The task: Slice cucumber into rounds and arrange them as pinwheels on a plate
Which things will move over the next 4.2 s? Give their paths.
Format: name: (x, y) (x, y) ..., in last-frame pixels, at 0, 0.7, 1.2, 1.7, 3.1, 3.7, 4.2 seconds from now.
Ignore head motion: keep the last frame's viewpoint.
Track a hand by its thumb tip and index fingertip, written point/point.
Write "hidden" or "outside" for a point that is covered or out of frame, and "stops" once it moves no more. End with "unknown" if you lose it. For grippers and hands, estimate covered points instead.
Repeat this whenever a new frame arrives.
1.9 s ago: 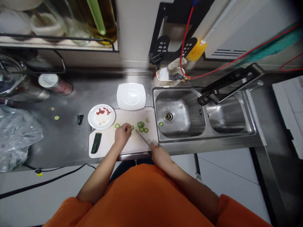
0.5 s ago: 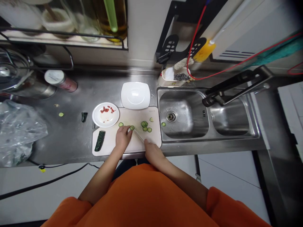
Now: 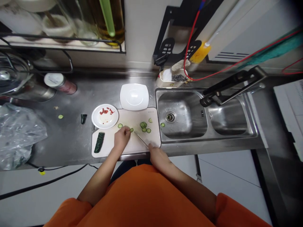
cucumber slice: (132, 130) (120, 126) stops
cucumber slice: hidden hidden (142, 125) (130, 129) stops
left hand: (129, 130)/(129, 130) (123, 126)/(123, 125) (140, 124)/(141, 124) (130, 128)/(132, 128) (131, 131)/(131, 128) (131, 131)/(130, 128) (129, 129)/(128, 130)
right hand: (155, 154)/(149, 150) (156, 153)/(150, 150) (157, 153)/(151, 150) (158, 154)/(152, 150) (151, 149)/(146, 145) (149, 148)/(145, 145) (156, 153)/(150, 150)

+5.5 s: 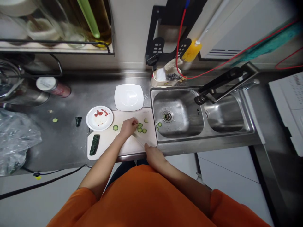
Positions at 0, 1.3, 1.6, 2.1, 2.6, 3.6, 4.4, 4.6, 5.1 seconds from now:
cucumber slice: (138, 125) (127, 130) (127, 130) (127, 130) (127, 130) (115, 127) stops
cucumber slice: hidden hidden hidden hidden (140, 125) (140, 125) (129, 126) (127, 129) (126, 129)
left hand: (136, 124)/(137, 123) (126, 132)/(126, 130) (126, 132)/(126, 129) (126, 132)/(126, 129) (125, 132)/(125, 131) (133, 127)/(133, 124) (128, 126)/(127, 126) (125, 128)/(127, 128) (125, 131)/(125, 129)
right hand: (151, 152)/(146, 148) (148, 149)/(143, 145) (146, 149)/(142, 145) (145, 148)/(141, 145) (150, 152)/(145, 147) (150, 151)/(145, 147) (150, 152)/(145, 147) (151, 152)/(146, 147) (148, 150)/(143, 145)

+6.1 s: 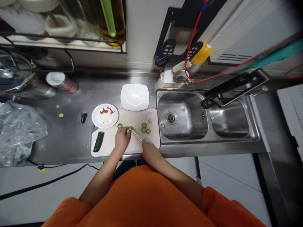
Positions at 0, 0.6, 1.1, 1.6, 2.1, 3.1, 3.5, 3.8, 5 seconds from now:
kitchen knife with black handle: (140, 138) (144, 141) (144, 142) (144, 142) (145, 143) (145, 141) (143, 138) (140, 137) (142, 139)
cucumber slice: (131, 129) (131, 128) (131, 128) (120, 126) stops
cucumber slice: (144, 125) (144, 125) (144, 125) (144, 125) (144, 125) (130, 126) stops
left hand: (129, 130)/(129, 128) (129, 131)/(130, 128) (129, 129)/(129, 128) (117, 128)/(118, 126) (141, 125)/(142, 122) (128, 125)/(131, 124) (129, 128)/(129, 126) stops
right hand: (147, 148)/(143, 144) (153, 153)/(148, 149) (154, 155)/(149, 150) (154, 154)/(149, 149) (153, 153)/(149, 149) (155, 153)/(149, 149) (151, 149)/(147, 143) (149, 146)/(144, 142) (150, 149)/(145, 145)

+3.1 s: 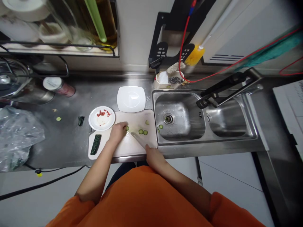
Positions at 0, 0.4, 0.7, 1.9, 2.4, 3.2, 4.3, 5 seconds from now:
kitchen knife with black handle: (142, 143) (140, 140) (137, 138) (139, 140) (140, 142) (142, 145) (142, 141) (138, 139)
cucumber slice: (127, 128) (127, 128) (127, 128) (127, 128) (117, 128) stops
cucumber slice: (141, 132) (141, 132) (141, 132) (141, 132) (141, 132) (141, 132) (127, 129) (128, 129)
left hand: (125, 127)/(128, 126) (126, 130)/(126, 128) (126, 129)/(127, 127) (126, 129)/(126, 128) (116, 129)/(114, 130) (139, 131)/(140, 130) (126, 130)/(127, 128) (127, 131)/(128, 128)
right hand: (152, 154)/(146, 150) (148, 151)/(144, 145) (146, 147)/(141, 144) (147, 150)/(143, 146) (150, 152)/(145, 148) (150, 152)/(146, 151) (150, 151)/(145, 147) (146, 148)/(142, 144)

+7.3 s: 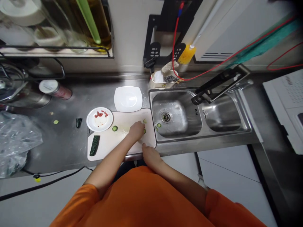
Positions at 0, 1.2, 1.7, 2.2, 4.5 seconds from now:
kitchen knife with black handle: (141, 143) (140, 139) (135, 139) (133, 137) hidden
cucumber slice: (144, 131) (128, 131) (127, 130) (127, 130) hidden
left hand: (142, 129)/(143, 128) (126, 131)/(126, 128) (126, 132)/(126, 129) (126, 132)/(126, 129) (119, 129)/(120, 127)

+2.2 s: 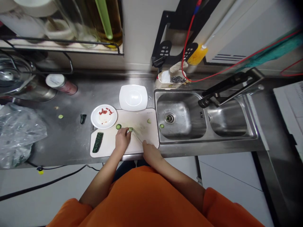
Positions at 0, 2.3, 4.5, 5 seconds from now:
kitchen knife with black handle: (140, 139) hidden (151, 132) (151, 132)
white square plate: (134, 98) (134, 98) (135, 101) (137, 123)
cucumber slice: (131, 129) hidden hidden (118, 126)
left hand: (130, 131)/(130, 128) (123, 127)/(124, 126) (128, 114)/(124, 114) (129, 136)/(125, 137)

